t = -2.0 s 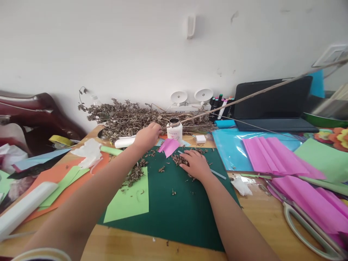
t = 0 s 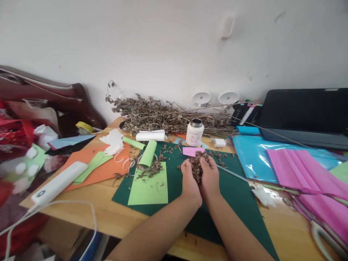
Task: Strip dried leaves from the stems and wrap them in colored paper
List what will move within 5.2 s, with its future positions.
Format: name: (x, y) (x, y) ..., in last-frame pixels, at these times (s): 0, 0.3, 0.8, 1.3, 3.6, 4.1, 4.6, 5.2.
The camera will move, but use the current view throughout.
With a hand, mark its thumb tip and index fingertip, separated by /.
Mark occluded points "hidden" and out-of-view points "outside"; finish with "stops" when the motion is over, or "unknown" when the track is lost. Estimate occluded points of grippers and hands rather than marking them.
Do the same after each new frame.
handful of crumbled dried leaves: (197, 166) (189, 165) (186, 167) hidden hidden (191, 166) hidden hidden
left hand: (188, 163)/(190, 159) (176, 156)/(180, 152) (174, 155)/(180, 151) (178, 153)/(183, 150) (195, 165)/(195, 153) (185, 158)/(184, 145) (194, 164)/(196, 152) (193, 163)/(186, 147)
right hand: (200, 158)/(200, 156) (193, 159)/(195, 154) (192, 162)/(186, 161) (182, 154)/(182, 157) unknown

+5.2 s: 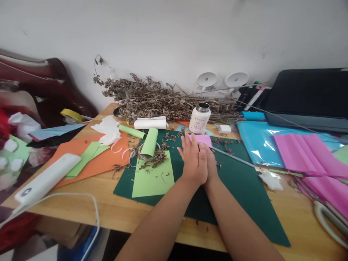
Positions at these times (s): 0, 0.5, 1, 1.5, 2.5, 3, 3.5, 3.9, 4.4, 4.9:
handful of crumbled dried leaves: hidden hidden (208, 151) (229, 146) stops
small clump of dried leaves: hidden hidden hidden hidden (161, 159) (161, 159) (159, 158) (179, 162) (201, 156) (230, 142)
left hand: (203, 151)/(195, 133) (197, 147)/(183, 133) (204, 149)/(205, 138) (224, 164)/(229, 156) unknown
right hand: (199, 144)/(194, 143) (198, 145)/(196, 149) (212, 138)/(212, 149) (228, 138)/(229, 130) (188, 152)/(175, 148) (191, 155)/(202, 164) (190, 158)/(193, 167) (188, 161)/(187, 162) (191, 159)/(188, 149) (220, 140)/(219, 135)

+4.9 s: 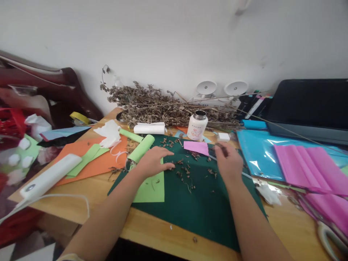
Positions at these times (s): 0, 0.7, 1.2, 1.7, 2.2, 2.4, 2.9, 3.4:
left hand: (176, 166)/(175, 156) (213, 141)/(213, 135) (168, 107)/(168, 103) (163, 107)/(162, 104) (154, 110)/(154, 111) (150, 113)/(151, 113) (153, 109)/(150, 109) (182, 107)/(182, 106)
right hand: (214, 148)/(214, 143) (182, 174)/(179, 175) (186, 162)/(181, 163) (185, 162)/(180, 163) (185, 159)/(181, 160) (185, 159)/(181, 161) (186, 157)/(182, 160) (183, 160)/(181, 162)

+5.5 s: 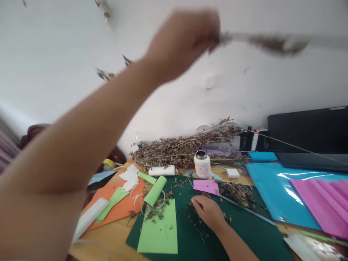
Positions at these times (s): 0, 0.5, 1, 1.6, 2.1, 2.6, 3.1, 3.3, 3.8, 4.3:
long dried stem with leaves: hidden (186, 191) (176, 191) (162, 187) (153, 174) (156, 163) (170, 153) (173, 145) (184, 167) (165, 184)
right hand: (195, 199)/(191, 202) (196, 206)/(193, 196) (207, 196)/(208, 192) (218, 191)/(218, 187) (226, 188)/(226, 185) (237, 185)/(235, 181) (247, 184)/(243, 181) (246, 185)/(243, 183) (243, 189)/(246, 187) (199, 202)/(200, 196)

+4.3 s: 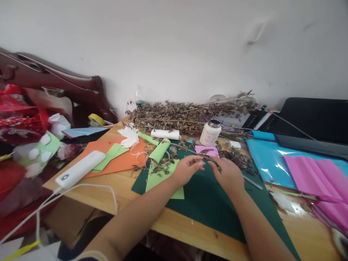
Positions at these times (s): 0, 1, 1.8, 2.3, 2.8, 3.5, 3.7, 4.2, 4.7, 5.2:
long dried stem with leaves: (174, 145) (170, 165) (160, 162) (157, 158) (156, 149) (156, 144) (157, 149) (157, 149) (156, 146) (162, 129)
left hand: (206, 164)/(204, 160) (196, 160)/(200, 168) (198, 164)/(194, 179) (196, 162)/(192, 176) (194, 158)/(196, 158) (190, 155)/(188, 158) (187, 153)/(187, 154) (194, 161)/(195, 158) (194, 162)/(194, 160) (195, 160)/(191, 161)
right hand: (212, 163)/(210, 158) (207, 170)/(206, 158) (204, 169)/(204, 173) (209, 166)/(206, 165) (209, 169)/(205, 168) (210, 169)/(206, 171) (211, 169)/(207, 171) (211, 172)/(205, 174) (211, 174)/(206, 178) (209, 174)/(205, 178)

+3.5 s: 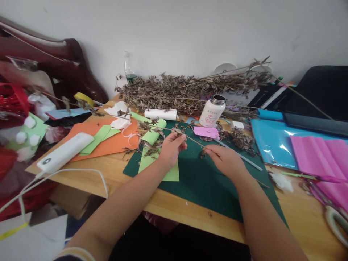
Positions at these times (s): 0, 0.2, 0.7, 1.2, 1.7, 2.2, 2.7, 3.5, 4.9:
long dried stem with leaves: (147, 123) (147, 129) (147, 129) (145, 125) (152, 104) (156, 100) (180, 79) (162, 130) (158, 126)
left hand: (185, 134)/(183, 138) (183, 133)/(182, 134) (190, 141)/(191, 138) (190, 143)/(190, 140) (191, 141)/(186, 141) (191, 141)/(185, 141) (194, 144)/(191, 148) (179, 133)/(180, 135) (163, 126)/(161, 129)
right hand: (207, 150)/(203, 152) (208, 150)/(203, 152) (208, 153)/(202, 155) (208, 155)/(202, 159) (206, 155)/(201, 159) (206, 157)/(202, 163) (217, 147)/(214, 151) (211, 152)/(209, 154) (214, 150)/(211, 152)

